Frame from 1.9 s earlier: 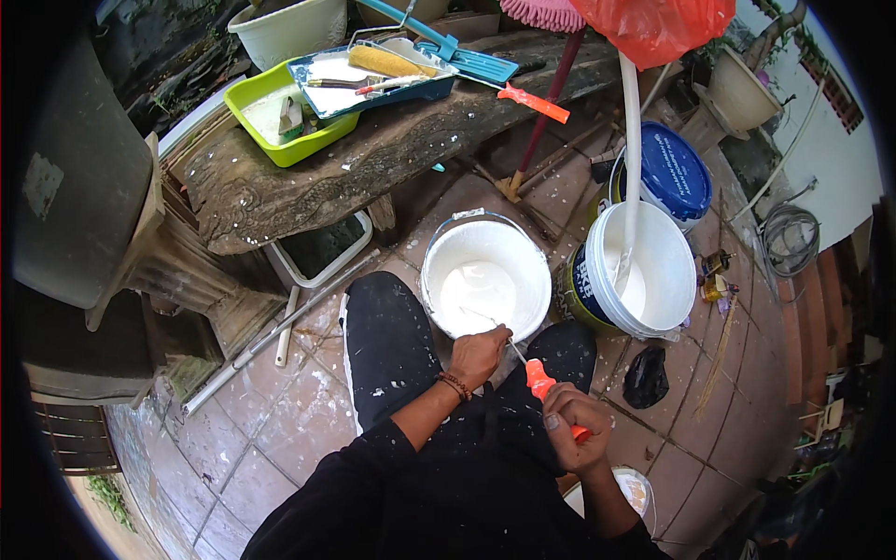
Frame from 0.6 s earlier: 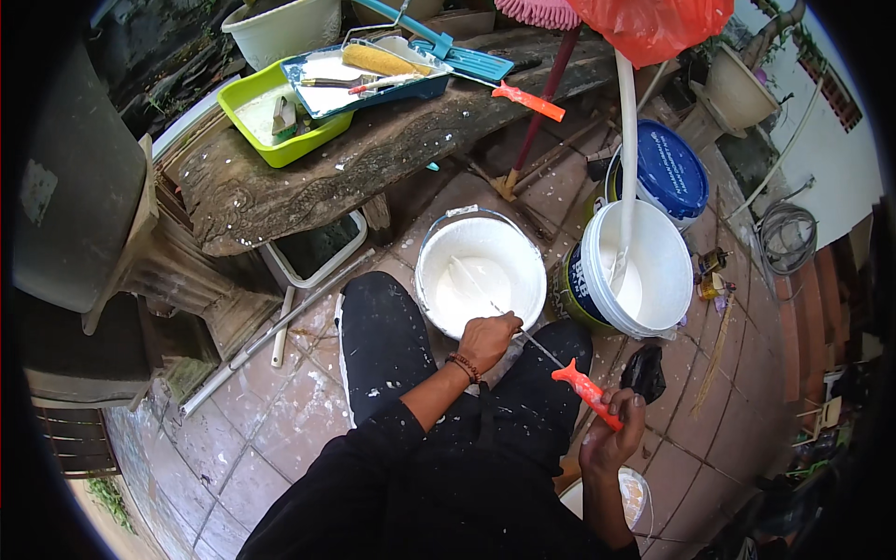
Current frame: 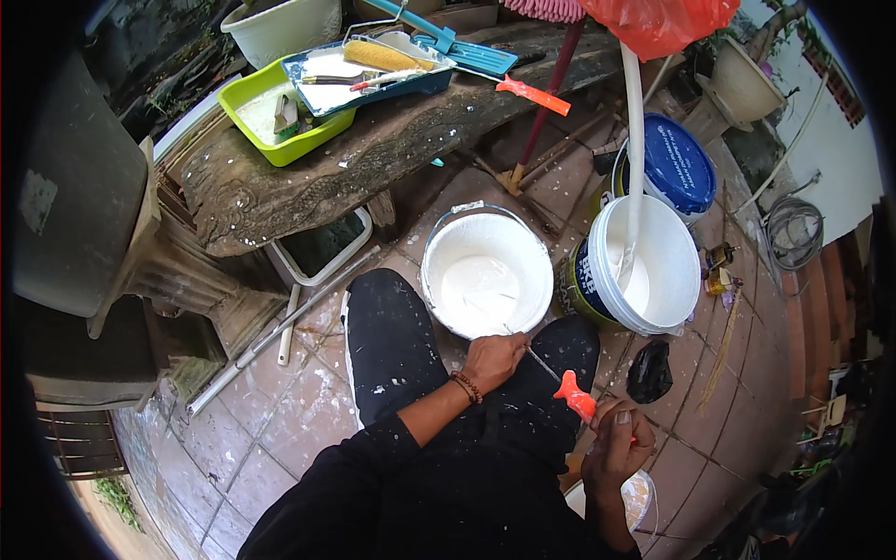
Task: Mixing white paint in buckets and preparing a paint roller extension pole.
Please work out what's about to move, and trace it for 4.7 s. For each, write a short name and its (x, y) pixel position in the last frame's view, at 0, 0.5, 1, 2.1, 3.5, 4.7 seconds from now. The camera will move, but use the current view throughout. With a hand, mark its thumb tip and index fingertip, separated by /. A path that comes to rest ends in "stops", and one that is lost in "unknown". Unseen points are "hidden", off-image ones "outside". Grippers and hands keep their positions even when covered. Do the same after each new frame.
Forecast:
paint roller frame with orange handle: (567, 388) (559, 387) (558, 402) (578, 399) (539, 366) (538, 367)
left hand: (523, 348)/(522, 344) (514, 334)/(523, 328) (508, 352)/(511, 352) (522, 352)/(522, 352) (510, 345)/(514, 341) (506, 339)/(510, 336)
right hand: (624, 410)/(610, 435) (603, 426)/(599, 412) (580, 440)/(586, 414) (602, 433)/(606, 406) (570, 390)/(576, 393) (560, 401)/(574, 394)

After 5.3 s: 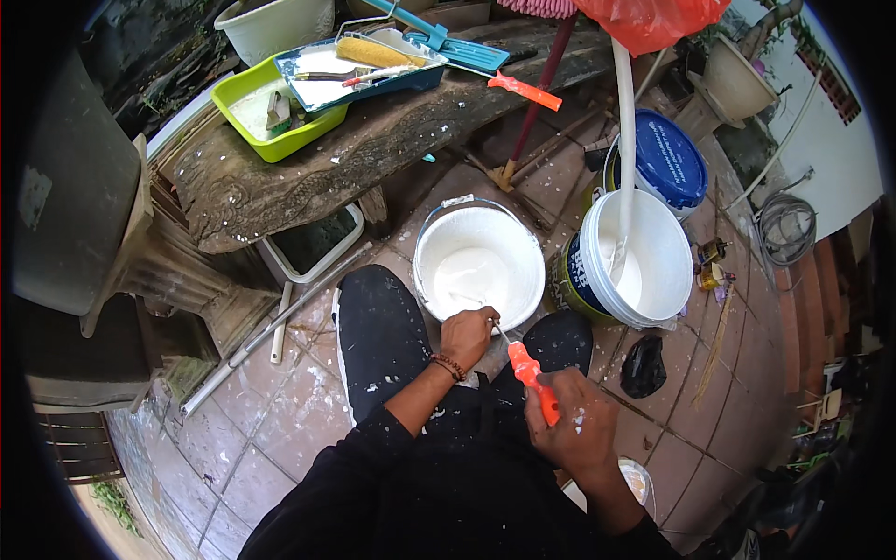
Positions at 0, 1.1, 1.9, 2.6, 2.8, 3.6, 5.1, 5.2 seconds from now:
paint roller frame with orange handle: (518, 354) (542, 351) (517, 364) (522, 354) (536, 351) (522, 358) (524, 351) (529, 353)
left hand: (491, 322)/(495, 319) (504, 335)/(507, 333) (503, 311)/(502, 278) outside/(737, 314) (519, 343)/(517, 255) (499, 337)/(506, 329) (501, 328)/(505, 320) (505, 328)/(509, 319)
right hand: (535, 389)/(547, 386) (570, 366)/(584, 369) (531, 403)/(540, 399) (540, 395)/(550, 387) (555, 389)/(564, 382) (541, 399)/(550, 392) (544, 386)/(551, 384) (552, 388)/(558, 385)

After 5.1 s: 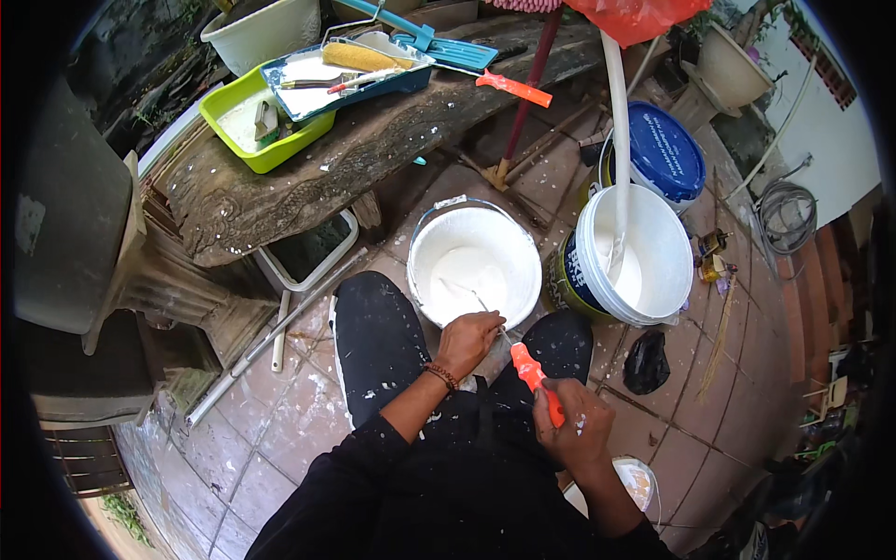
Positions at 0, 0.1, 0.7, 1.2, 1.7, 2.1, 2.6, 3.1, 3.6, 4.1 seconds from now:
paint roller frame with orange handle: (521, 354) (526, 356) (546, 373) (559, 372) (574, 394) (552, 398) (493, 292) (510, 297) (479, 309) (512, 300)
left hand: (498, 331)/(502, 322) (502, 330)/(507, 321) (518, 352)/(521, 345) (519, 344)/(525, 334) (540, 360)/(548, 352) (518, 364)/(523, 358) (472, 291)/(474, 287) (496, 293)/(492, 299) (464, 301)/(460, 298) (502, 301)/(503, 296)
right hand: (541, 391)/(548, 388) (549, 392)/(556, 389) (585, 396)/(588, 402) (592, 407)/(605, 398) (592, 439)/(602, 411) (583, 436)/(591, 414) (504, 297)/(527, 314) (501, 294)/(531, 319) (452, 313)/(481, 330) (496, 286)/(521, 313)

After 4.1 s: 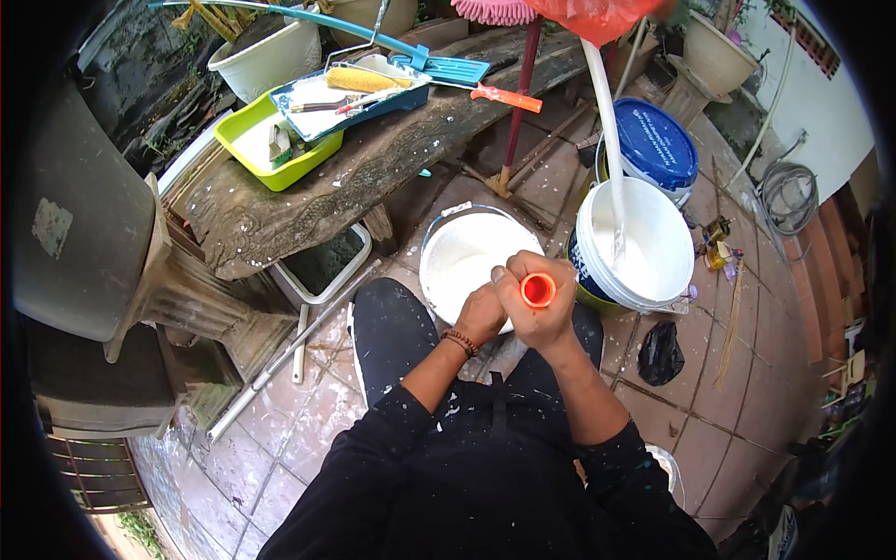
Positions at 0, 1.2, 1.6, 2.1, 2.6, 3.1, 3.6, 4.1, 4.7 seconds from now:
paint roller frame with orange handle: (518, 291) (519, 340) (481, 336) (490, 329) (515, 338) (519, 351) (520, 343) (525, 340) (532, 358)
left hand: (511, 298)/(512, 293) (521, 312)/(516, 308) (490, 331)/(484, 321) (483, 311)/(480, 307) (508, 313)/(508, 305) (509, 333)/(510, 327) (505, 323)/(511, 316) (506, 328)/(505, 324) (520, 335)/(519, 330)
right hand: (498, 270)/(523, 294) (492, 329)/(519, 349) (460, 355)/(489, 370) (485, 365)/(506, 374) (495, 403)/(522, 395) (500, 385)/(526, 397) (512, 391)/(527, 397) (538, 362)/(554, 377) (518, 413)/(547, 411)

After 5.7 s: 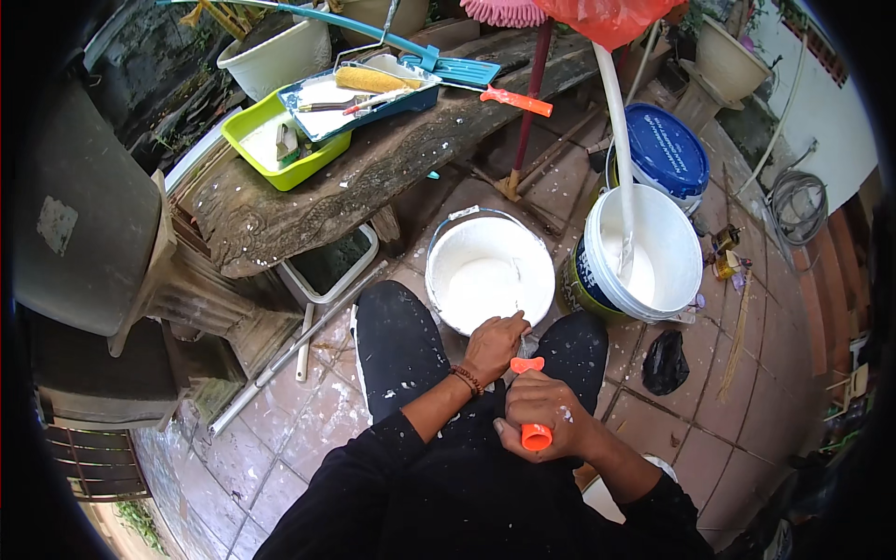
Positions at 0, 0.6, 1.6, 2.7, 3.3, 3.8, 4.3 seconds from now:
paint roller frame with orange handle: (526, 365) (543, 364) (525, 338) (548, 369) (526, 354) (543, 334) (543, 350)
left hand: (521, 336)/(523, 327) (521, 352)/(522, 349) (509, 322)/(513, 319) (523, 353)/(527, 345) (508, 329)/(513, 319) (521, 331)/(522, 331) (522, 339)/(523, 338)
right hand: (503, 427)/(525, 429) (547, 407)/(562, 411) (528, 365)/(539, 382) (556, 403)/(569, 416) (527, 393)/(538, 405) (554, 339)/(569, 362) (559, 368)/(571, 388)

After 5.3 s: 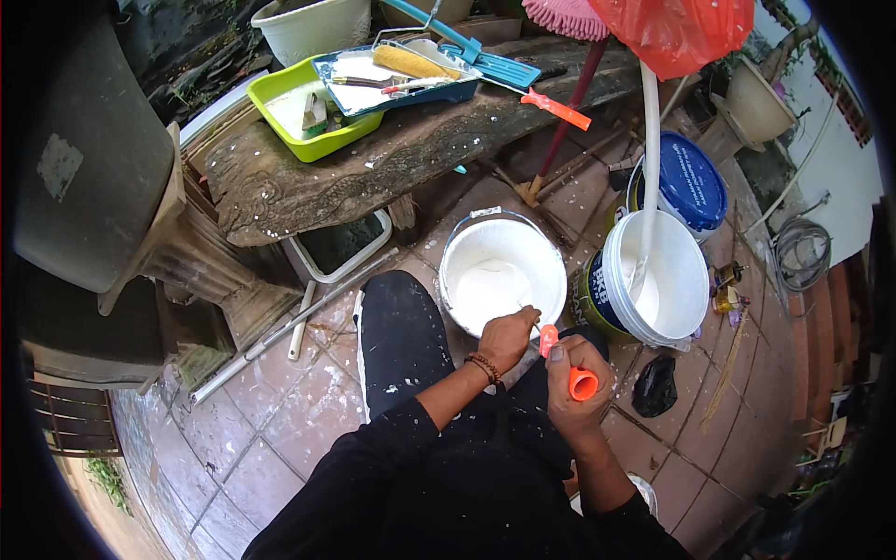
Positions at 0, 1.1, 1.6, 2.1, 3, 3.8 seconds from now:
paint roller frame with orange handle: (549, 336) (533, 357) (540, 350) (550, 356) (538, 356) (547, 355)
left hand: (530, 324)/(535, 317) (515, 333)/(522, 322) (520, 334)/(523, 330) (527, 349)/(528, 346) (518, 331)/(522, 322) (525, 347)/(528, 342)
right hand: (557, 349)/(561, 370) (533, 394)/(541, 407) (547, 374)/(554, 392) (562, 369)/(572, 392) (537, 389)/(550, 403) (558, 372)/(568, 393)

